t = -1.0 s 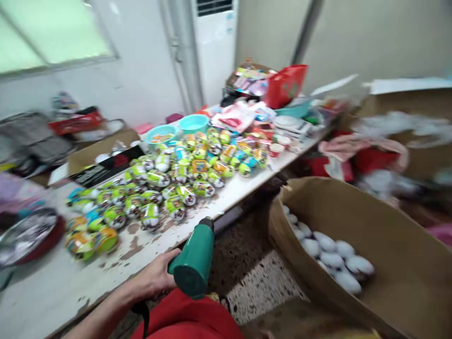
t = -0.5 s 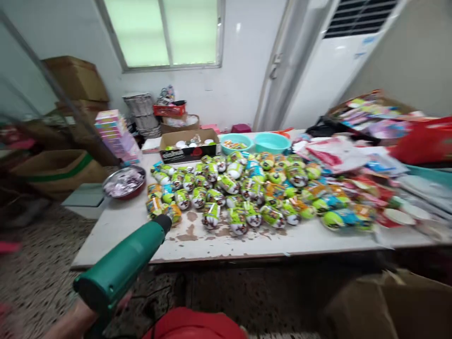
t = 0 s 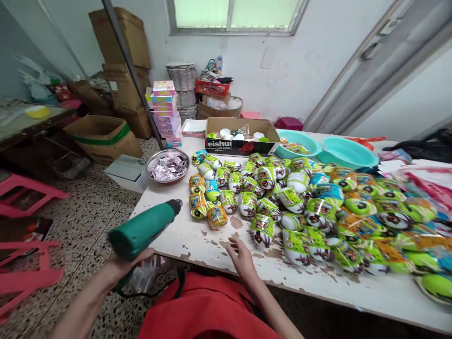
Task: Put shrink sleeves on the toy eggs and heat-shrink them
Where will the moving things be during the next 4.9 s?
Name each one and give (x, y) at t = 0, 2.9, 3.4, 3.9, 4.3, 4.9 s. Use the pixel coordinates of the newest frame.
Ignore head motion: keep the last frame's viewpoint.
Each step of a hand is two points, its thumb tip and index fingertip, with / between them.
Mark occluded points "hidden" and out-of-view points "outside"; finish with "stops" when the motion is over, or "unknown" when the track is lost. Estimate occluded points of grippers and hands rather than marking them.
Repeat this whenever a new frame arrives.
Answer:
green heat gun: (143, 231) (156, 218) (147, 217) (147, 218) (150, 216) (146, 207)
orange-sleeved toy egg: (198, 206) (202, 197) (201, 197) (196, 198) (192, 203) (203, 201)
left hand: (151, 248)/(143, 253) (156, 233)/(155, 234) (149, 232)/(152, 234) (148, 232)/(148, 234) (151, 230)/(152, 232) (148, 227)/(152, 225)
right hand: (229, 246)/(228, 240) (206, 208)/(209, 207) (204, 209)/(207, 209) (212, 198)/(211, 195) (209, 201)/(204, 198) (207, 204)/(209, 201)

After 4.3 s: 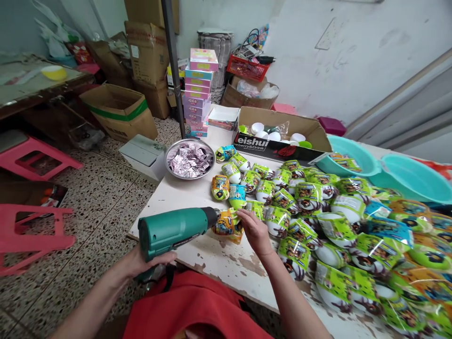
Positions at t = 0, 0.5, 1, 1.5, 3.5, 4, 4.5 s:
green heat gun: (174, 230) (168, 217) (180, 234) (163, 222) (189, 229) (192, 223) (201, 238)
orange-sleeved toy egg: (225, 221) (236, 219) (230, 218) (211, 213) (220, 219) stops
orange-sleeved toy egg: (234, 235) (234, 235) (234, 235) (234, 235) (241, 230) (246, 230) (247, 227)
left hand: (175, 253)/(174, 251) (172, 247)/(175, 243) (180, 251)/(179, 248) (170, 247)/(170, 250) (191, 251)/(186, 251) (193, 245)/(192, 243) (200, 262)/(194, 263)
right hand: (243, 219)/(236, 213) (238, 220)/(238, 214) (240, 218)/(238, 213) (225, 216)/(221, 214) (247, 239)/(246, 236) (244, 244)/(245, 240) (242, 240)/(244, 233)

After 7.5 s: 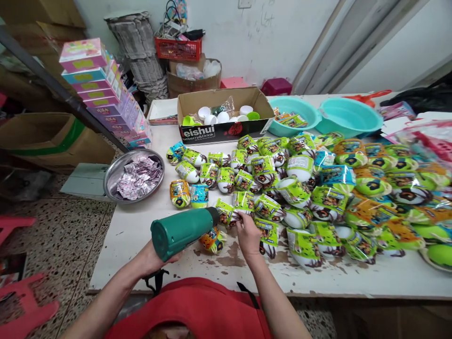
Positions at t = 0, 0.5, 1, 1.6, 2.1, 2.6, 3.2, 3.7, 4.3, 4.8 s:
green heat gun: (182, 231) (167, 218) (175, 236) (181, 223) (162, 210) (160, 205) (162, 216) (148, 216) (130, 215) (141, 216)
green-sleeved white toy egg: (226, 213) (225, 221) (234, 214) (225, 212) (220, 213) hidden hidden hidden (215, 214) (215, 214)
blue-sleeved toy egg: (198, 195) (198, 195) (198, 195) (198, 195) (198, 195) (198, 195) (199, 201) (197, 203) (192, 202) (202, 191)
left hand: (185, 254)/(175, 256) (170, 247)/(173, 242) (175, 266)/(179, 259) (181, 247)/(182, 245) (166, 231)/(166, 232) (164, 224)/(165, 225) (163, 234)/(164, 233) unknown
right hand: (239, 220)/(236, 213) (241, 220)/(239, 213) (233, 228)/(236, 226) (233, 221)/(235, 218) (224, 215)/(226, 209) (198, 207)/(210, 197) (204, 208)/(204, 195) (210, 203)/(208, 204) (213, 201)/(210, 199) (218, 199)/(219, 198)

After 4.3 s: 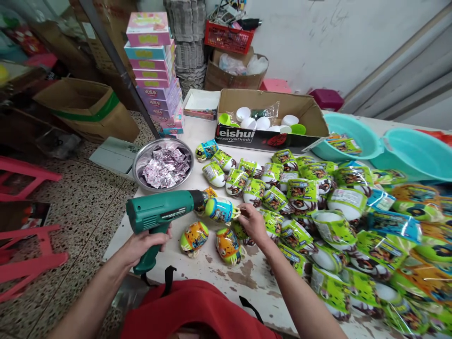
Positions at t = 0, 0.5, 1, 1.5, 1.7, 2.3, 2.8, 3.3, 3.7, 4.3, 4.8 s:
green heat gun: (161, 210) (171, 214) (173, 209) (162, 215) (159, 223) (138, 220) (153, 235) (158, 244) (156, 232) (185, 185) (176, 195)
orange-sleeved toy egg: (208, 196) (208, 196) (208, 196) (204, 195) (200, 200) (217, 212) (221, 207) (216, 212) (214, 215) stops
blue-sleeved toy egg: (221, 210) (234, 202) (230, 203) stops
left hand: (168, 237)/(171, 235) (177, 234)/(173, 236) (173, 230)/(170, 232) (164, 236)/(163, 239) (161, 245)/(160, 248) (145, 255)/(152, 250) (156, 269)/(162, 266) (159, 267)/(164, 266) (160, 257)/(159, 261) (189, 203)/(185, 205) (181, 212)/(177, 216)
right hand: (240, 213)/(238, 211) (246, 213)/(247, 211) (248, 206)/(245, 199) (204, 209)/(207, 208) (212, 210)/(212, 206) (220, 213)/(220, 207) (219, 219)/(221, 214) unknown

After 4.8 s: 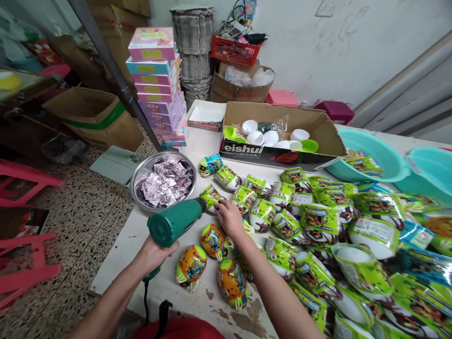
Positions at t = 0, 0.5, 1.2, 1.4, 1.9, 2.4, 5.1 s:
green heat gun: (174, 221) (162, 240) (132, 246) (132, 256) (158, 257) (153, 234) hidden
green-sleeved white toy egg: (210, 199) (207, 207) (221, 226) (226, 229) (222, 225) (220, 204) (209, 205)
green-sleeved white toy egg: (228, 178) (228, 178) (228, 178) (228, 178) (228, 178) (228, 178) (239, 244)
left hand: (179, 244)/(174, 248) (166, 263)/(164, 268) (142, 282)/(148, 273) (137, 301)/(143, 296) (163, 291)/(169, 288) (160, 267)/(165, 263) unknown
right hand: (219, 209)/(215, 203) (222, 211)/(219, 209) (244, 227)/(240, 221) (236, 239)/(237, 229) (236, 234)/(236, 228) (238, 212)/(235, 207) (250, 263)/(250, 255)

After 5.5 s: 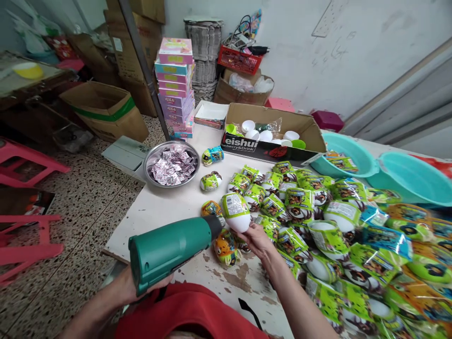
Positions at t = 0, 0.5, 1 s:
green heat gun: (172, 248) (167, 241) (161, 233)
green-sleeved white toy egg: (235, 212) (232, 221) (239, 217)
left hand: (171, 276)/(170, 275) (169, 266)/(172, 260) (166, 261)/(169, 264)
right hand: (239, 226)/(239, 222) (250, 219)/(244, 217) (238, 225)/(238, 220)

